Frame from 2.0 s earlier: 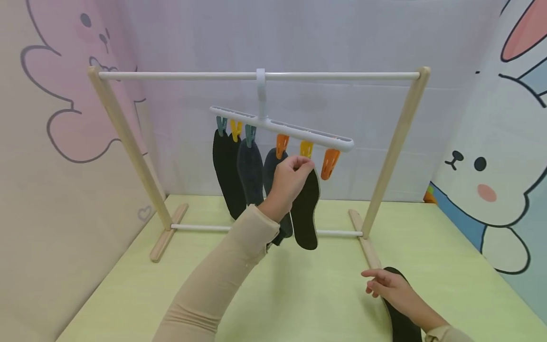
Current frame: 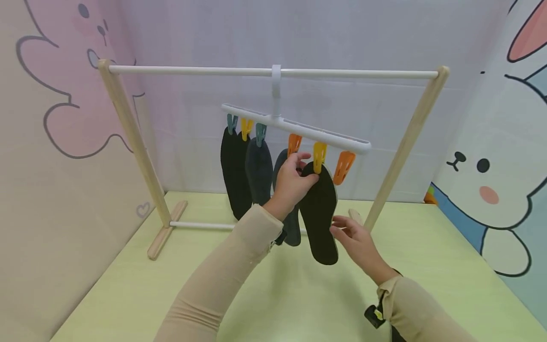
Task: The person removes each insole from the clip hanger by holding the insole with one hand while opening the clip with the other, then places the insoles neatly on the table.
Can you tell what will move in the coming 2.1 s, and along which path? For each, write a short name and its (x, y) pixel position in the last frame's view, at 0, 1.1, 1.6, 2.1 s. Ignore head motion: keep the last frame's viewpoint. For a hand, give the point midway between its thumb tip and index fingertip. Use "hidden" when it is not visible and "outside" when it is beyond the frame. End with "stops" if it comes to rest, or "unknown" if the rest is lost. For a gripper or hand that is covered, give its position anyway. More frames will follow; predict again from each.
black insole: (319, 212) (304, 218) stops
white clip hanger with colored pegs: (283, 124) (278, 125) (278, 125) (266, 126)
left hand: (314, 165) (306, 147) (311, 148) (302, 151)
right hand: (330, 223) (306, 228) stops

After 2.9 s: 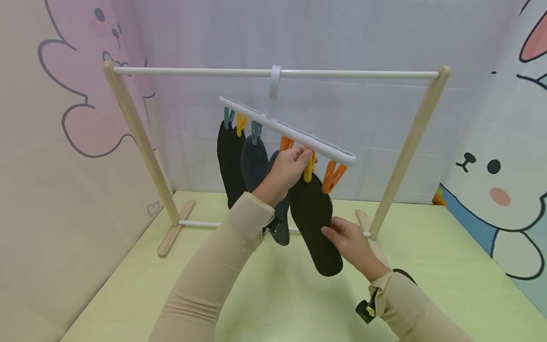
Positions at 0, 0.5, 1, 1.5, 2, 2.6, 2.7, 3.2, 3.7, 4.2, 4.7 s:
black insole: (315, 221) (313, 225) (312, 226) (313, 224) (312, 227) (314, 229) (312, 228) (310, 231) (312, 232) stops
white clip hanger with colored pegs: (274, 125) (269, 124) (271, 125) (272, 124) (270, 124) (270, 124) (269, 124) (265, 123) stops
left hand: (314, 155) (311, 153) (311, 150) (309, 147) (308, 149) (307, 149) (307, 150) (302, 149) stops
right hand: (319, 229) (321, 217) (321, 213) (322, 210) (321, 213) (321, 214) (321, 215) (318, 216) stops

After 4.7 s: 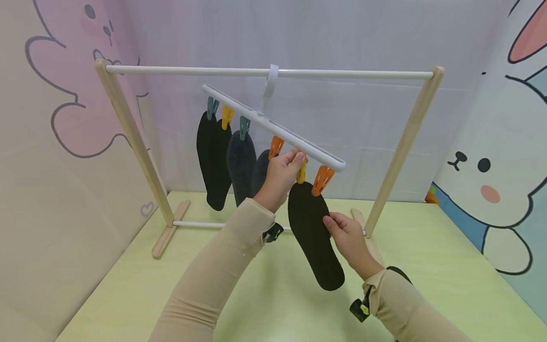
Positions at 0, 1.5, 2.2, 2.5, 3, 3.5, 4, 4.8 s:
black insole: (314, 235) (314, 237) (315, 238) (315, 240) (319, 242) (331, 246) (333, 245) (338, 247)
right hand: (320, 219) (321, 222) (321, 223) (321, 224) (325, 226) (339, 231) (340, 230) (345, 233)

